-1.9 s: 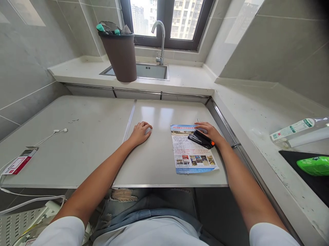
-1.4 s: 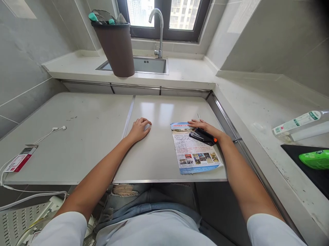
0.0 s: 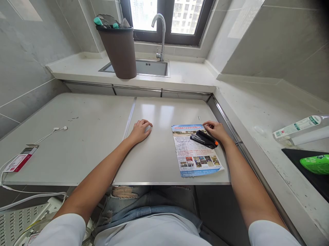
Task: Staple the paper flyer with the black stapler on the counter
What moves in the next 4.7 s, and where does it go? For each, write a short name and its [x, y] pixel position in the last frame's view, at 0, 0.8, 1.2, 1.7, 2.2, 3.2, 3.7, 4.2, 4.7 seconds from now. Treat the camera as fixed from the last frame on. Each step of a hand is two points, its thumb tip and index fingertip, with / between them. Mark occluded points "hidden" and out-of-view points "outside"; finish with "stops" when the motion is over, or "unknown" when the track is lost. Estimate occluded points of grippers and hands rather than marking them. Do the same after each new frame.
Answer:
black stapler with orange button: [204, 139] [204, 140] [197, 140] [166, 141] [159, 141] stops
colorful paper flyer: [196, 150] [195, 151] [185, 148] [153, 152] [146, 152] stops
right hand: [205, 126]/[203, 126] [194, 127]/[192, 120] [190, 127]/[187, 122] [164, 129]/[160, 124] [150, 127]/[144, 124] [203, 122]/[201, 122] [202, 122]/[200, 121] [200, 121]/[197, 121] [163, 145]/[157, 127]

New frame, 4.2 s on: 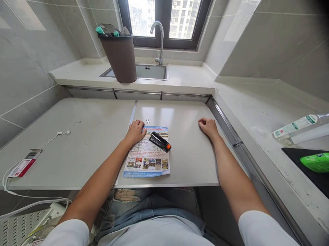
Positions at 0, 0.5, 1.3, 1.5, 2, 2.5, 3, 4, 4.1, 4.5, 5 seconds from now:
black stapler with orange button: [160, 141] [159, 142] [172, 136] [179, 134] [175, 134] [177, 134] [176, 134] [176, 131] [177, 129] [166, 131] [172, 126]
colorful paper flyer: [149, 152] [149, 152] [167, 149] [174, 146] stops
left hand: [145, 130]/[145, 127] [147, 130]/[145, 127] [156, 135]/[158, 135] [158, 141]/[161, 139] [159, 141]/[160, 137] [161, 141]/[160, 137] [162, 141]/[161, 135] [159, 131]/[159, 130] [158, 130]/[158, 127] [153, 126]/[158, 126] [152, 128]/[153, 124]
right hand: [200, 122]/[197, 122] [165, 147]/[158, 129] [176, 141]/[174, 138] [181, 139]/[181, 136] [176, 138]/[172, 133] [187, 135]/[180, 133] [186, 136]/[181, 133] [176, 134]/[174, 130] [176, 132]/[173, 127] [172, 133]/[163, 132] [175, 129]/[171, 125]

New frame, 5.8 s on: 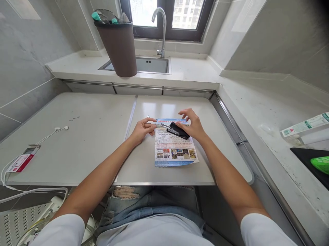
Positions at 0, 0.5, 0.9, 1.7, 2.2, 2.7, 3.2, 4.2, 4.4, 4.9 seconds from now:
silver strip of staples: [148, 116] [148, 116] [148, 116] [148, 116] hidden hidden hidden [159, 131] stops
left hand: [158, 127]/[157, 122] [160, 134]/[160, 128] [151, 123]/[151, 125] [148, 123]/[148, 123] [149, 124]/[158, 118] [147, 125]/[151, 125] [155, 129]/[160, 127] [161, 133]/[163, 130] [162, 133]/[165, 131] [158, 133]/[159, 132]
right hand: [175, 125]/[176, 117] [165, 134]/[159, 132] [201, 113]/[200, 113] [198, 116]/[197, 117] [199, 116]/[198, 116] [200, 113]/[198, 114] [171, 133]/[167, 121] [169, 133]/[166, 127] stops

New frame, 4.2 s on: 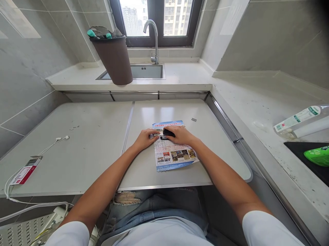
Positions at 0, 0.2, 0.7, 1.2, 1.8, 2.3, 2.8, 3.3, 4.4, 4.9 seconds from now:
black stapler with orange button: [170, 134] [170, 134] [171, 134] [167, 141] [191, 121] [186, 127] [181, 129] [176, 130] [185, 116] [166, 133]
colorful paper flyer: [174, 146] [174, 146] [174, 146] [174, 146] [170, 143] [167, 143] [167, 146] stops
left hand: [159, 137]/[160, 134] [159, 137]/[163, 134] [155, 137]/[156, 136] [162, 146]/[159, 141] [155, 139]/[158, 133] [153, 139]/[156, 133] [153, 140]/[156, 134] [154, 140]/[156, 134] [154, 140]/[156, 134] [151, 135]/[153, 132]
right hand: [167, 137]/[163, 131] [166, 136]/[163, 131] [167, 137]/[164, 132] [162, 145]/[159, 142] [187, 122]/[188, 117] [181, 130]/[179, 126] [175, 131]/[172, 127] [176, 132]/[174, 131] [186, 120]/[187, 116] [168, 137]/[167, 132]

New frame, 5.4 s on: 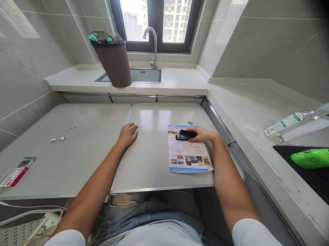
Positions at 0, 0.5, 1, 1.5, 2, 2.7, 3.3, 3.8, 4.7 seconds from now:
black stapler with orange button: [187, 135] [191, 136] [191, 136] [191, 136] [178, 141] [140, 146] stops
colorful paper flyer: [189, 150] [192, 150] [192, 150] [192, 150] [182, 157] [144, 162] stops
silver strip of staples: [190, 123] [190, 123] [190, 123] hidden hidden hidden [143, 127] [143, 126] [138, 125]
right hand: [189, 141]/[183, 132] [204, 118]/[204, 124] [199, 121]/[201, 126] [189, 127]/[186, 124] [179, 127]/[176, 123] [150, 133]/[143, 127] [147, 131]/[141, 127] [152, 141]/[149, 136] [154, 139]/[151, 135]

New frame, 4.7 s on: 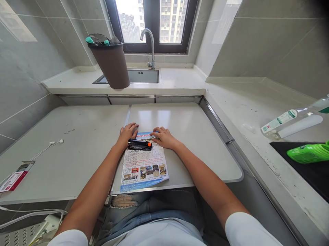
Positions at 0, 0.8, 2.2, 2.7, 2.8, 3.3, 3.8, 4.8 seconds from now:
black stapler with orange button: [140, 145] [140, 145] [140, 145] [140, 145] [140, 145] [140, 145] [141, 145] [154, 142]
left hand: [136, 130]/[139, 126] [135, 131]/[136, 129] [133, 130]/[135, 129] [133, 131]/[135, 130] [133, 131]/[135, 130] [140, 133]/[140, 134] [137, 134]/[141, 135] [147, 147]/[149, 141]
right hand: [153, 139]/[150, 135] [187, 123]/[185, 125] [185, 124]/[183, 126] [184, 124]/[183, 126] [184, 123]/[182, 126] [172, 122]/[172, 126] [148, 151]/[151, 146] [164, 147]/[160, 142]

